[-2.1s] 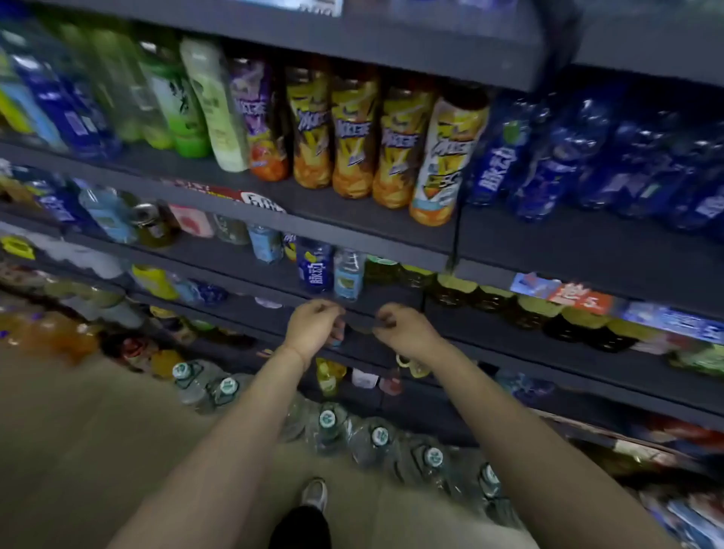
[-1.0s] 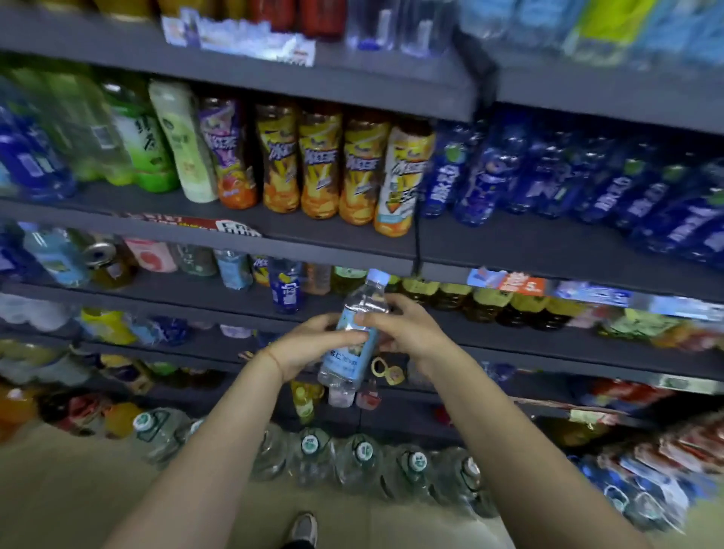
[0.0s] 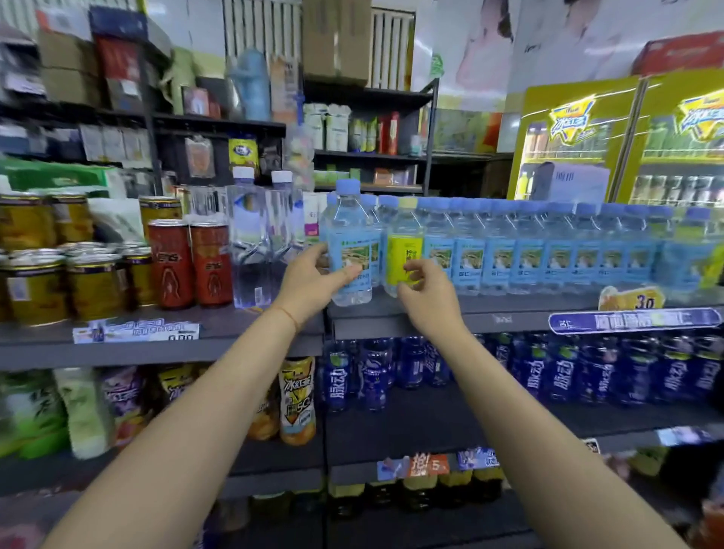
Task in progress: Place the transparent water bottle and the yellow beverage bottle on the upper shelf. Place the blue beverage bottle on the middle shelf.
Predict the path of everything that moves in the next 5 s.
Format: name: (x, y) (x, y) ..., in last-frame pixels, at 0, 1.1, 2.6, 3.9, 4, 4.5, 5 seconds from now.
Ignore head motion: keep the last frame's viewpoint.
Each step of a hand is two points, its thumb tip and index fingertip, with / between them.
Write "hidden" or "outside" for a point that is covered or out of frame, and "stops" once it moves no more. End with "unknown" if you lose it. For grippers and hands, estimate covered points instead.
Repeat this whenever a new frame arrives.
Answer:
clear water bottle with light blue label: (348, 245) (371, 247) hidden (370, 249) stops
yellow beverage bottle: (404, 247) (412, 251) outside hidden hidden hidden hidden
left hand: (359, 266)/(346, 249) (370, 265)/(355, 244) (708, 276)/(702, 235) outside outside outside (199, 533)/(179, 510)
right hand: (398, 279)/(405, 265) (406, 247)/(433, 235) outside (535, 523)/(544, 539) outside outside (213, 535)/(222, 528)

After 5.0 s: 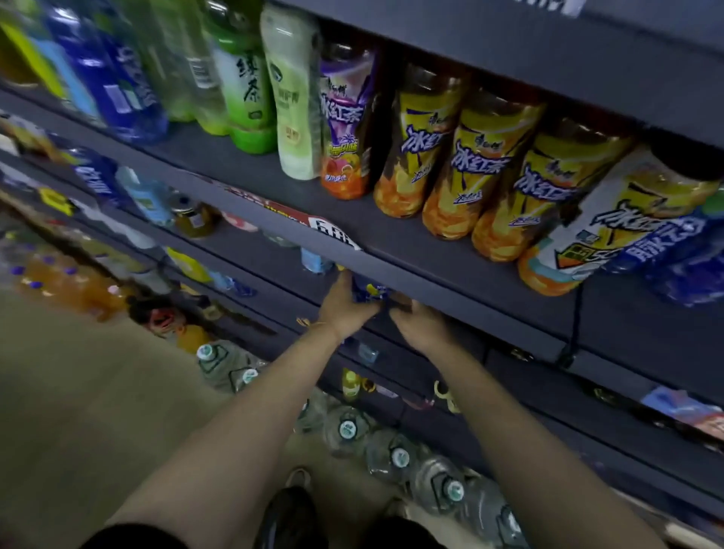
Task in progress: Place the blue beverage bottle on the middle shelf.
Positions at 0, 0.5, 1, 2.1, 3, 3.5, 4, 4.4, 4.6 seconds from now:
blue beverage bottle with lemon label: (369, 290) (373, 330) (626, 516) outside outside stops
blue beverage bottle with blue cap: (107, 74) (107, 74) (107, 74) (107, 74) (107, 74) (107, 74) (107, 74) (96, 34) (100, 68)
left hand: (381, 306)/(364, 270) (390, 317)/(372, 305) outside/(623, 495) outside (607, 385)/(615, 395) (323, 284)/(341, 298) (68, 99)/(58, 64) (57, 67)/(55, 34) (76, 103)/(75, 56)
right hand: (391, 312)/(397, 305) (397, 309)/(393, 300) outside/(624, 486) outside (661, 363)/(659, 377) (435, 298)/(420, 310) (94, 124)/(127, 86) (66, 77)/(118, 49) (71, 108)/(102, 60)

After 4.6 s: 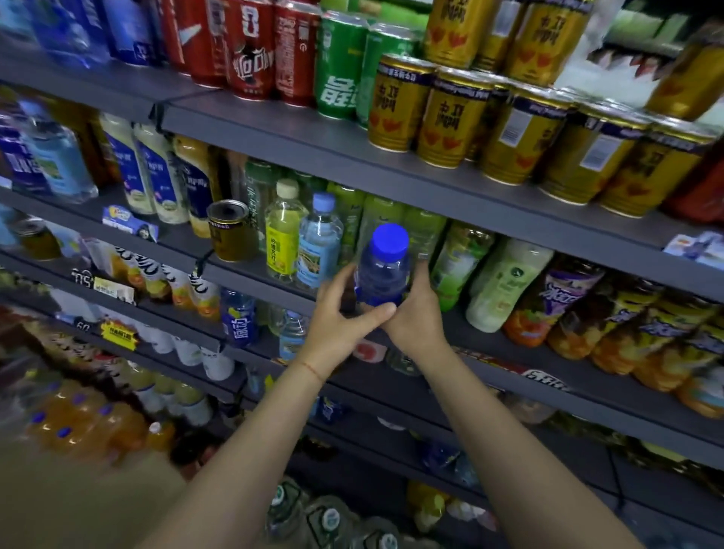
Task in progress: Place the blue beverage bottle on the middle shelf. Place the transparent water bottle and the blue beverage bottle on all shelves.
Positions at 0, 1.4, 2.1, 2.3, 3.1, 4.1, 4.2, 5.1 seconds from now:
blue beverage bottle with blue cap: (381, 272) outside outside stops
clear water bottle with light blue label: (467, 391) (467, 391) (467, 391) (467, 391) (467, 391) (459, 385) (461, 389) outside
left hand: (391, 306)/(364, 264) outside outside outside (582, 546)/outside (477, 387)/(461, 369) (477, 399)/(456, 380) outside
right hand: (362, 303)/(395, 270) outside outside outside outside (484, 408)/(478, 411) (490, 414)/(475, 400) outside

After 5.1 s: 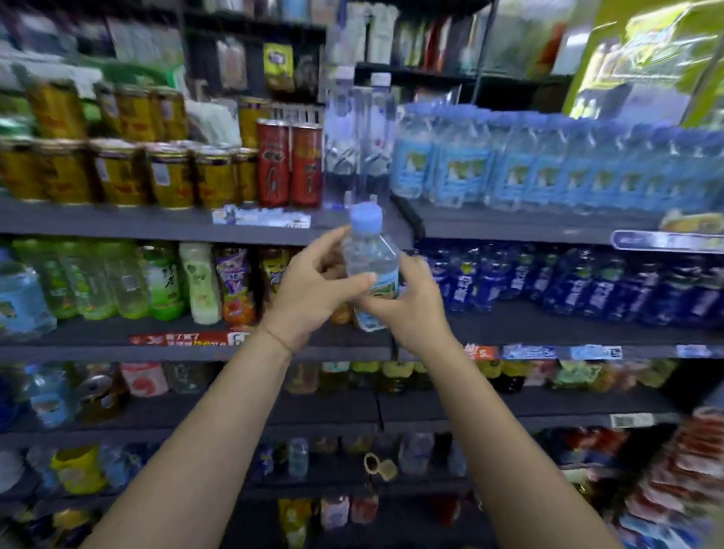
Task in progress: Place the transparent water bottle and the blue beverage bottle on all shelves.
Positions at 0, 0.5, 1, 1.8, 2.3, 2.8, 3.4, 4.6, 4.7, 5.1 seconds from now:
clear water bottle with light blue label: (371, 269) (512, 169) (492, 161) stops
clear water bottle with light blue label: (297, 456) (297, 456) (297, 456) (297, 456) (297, 456) (300, 450) (283, 491) (438, 156) stops
left hand: (376, 280)/(361, 232) (522, 181)/(496, 164) (479, 183)/(465, 153) (418, 282)/(421, 301) (299, 462)/(303, 473) (272, 486)/(278, 492) (288, 496)/(284, 487) (449, 170)/(435, 159) (445, 180)/(432, 163) (429, 187)/(418, 176)
right hand: (349, 290)/(364, 251) (503, 182)/(520, 155) (481, 176)/(509, 168) (448, 279)/(441, 286) (332, 463)/(340, 467) (296, 458)/(313, 445) (289, 500)/(290, 481) (462, 190)/(459, 173) (459, 193)/(456, 179) (460, 191)/(457, 181)

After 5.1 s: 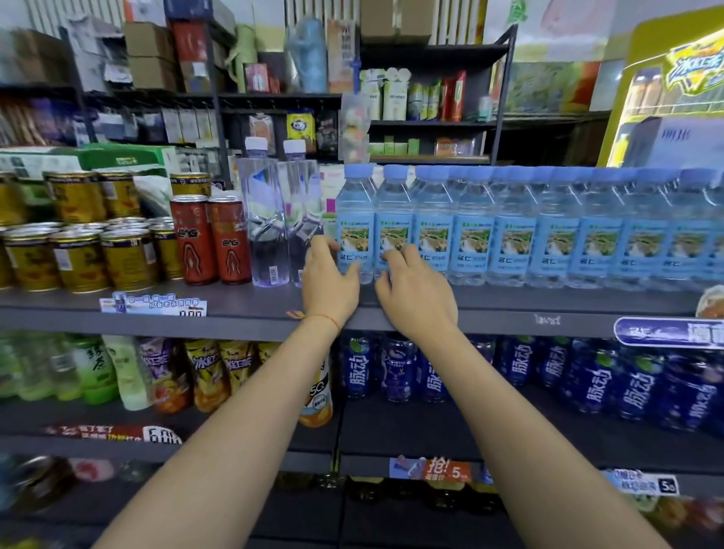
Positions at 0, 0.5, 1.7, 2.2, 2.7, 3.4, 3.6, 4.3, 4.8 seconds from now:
blue beverage bottle with lemon label: hidden hidden outside outside (336, 481) (525, 382) (523, 376) (512, 362) (512, 362)
left hand: (355, 263)/(339, 251) (306, 302)/(315, 297) outside outside (343, 519)/(320, 467) (495, 402)/(482, 357) (495, 393)/(494, 345) (482, 427)/(486, 447) outside
right hand: (385, 269)/(389, 254) (364, 308)/(354, 310) outside/(222, 544) outside (318, 537)/(334, 478) (505, 384)/(526, 369) (505, 369)/(532, 358) (516, 403)/(505, 401) outside

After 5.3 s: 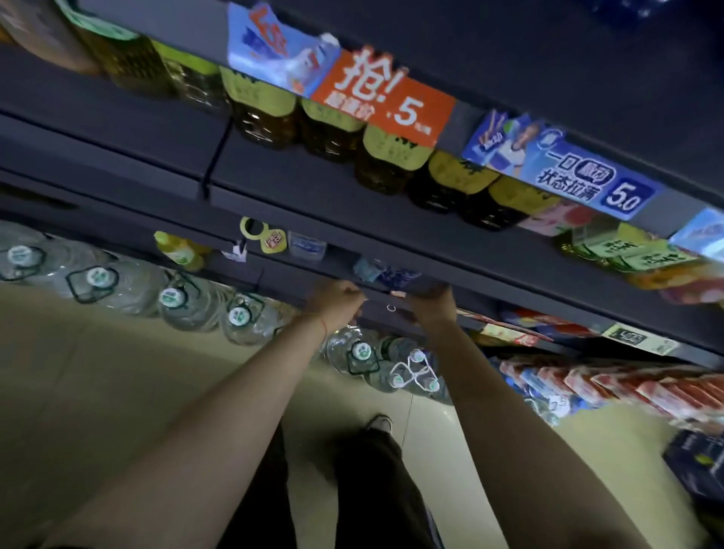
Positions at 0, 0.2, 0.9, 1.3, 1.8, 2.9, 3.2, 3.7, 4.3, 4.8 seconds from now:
blue beverage bottle with pink-marked label: (397, 276) (397, 276) (446, 321) (502, 349) hidden outside outside hidden hidden hidden
clear water bottle with light blue label: (368, 269) (368, 269) (368, 269) (368, 269) (368, 269) (368, 269) (368, 269) (368, 269) (350, 279) (291, 320)
left hand: (359, 296)/(364, 305) (366, 301)/(372, 309) (446, 361)/(424, 309) (570, 401)/(540, 338) unknown
right hand: (396, 297)/(411, 296) (400, 275)/(403, 282) (443, 321)/(435, 316) (606, 381)/(498, 325) unknown

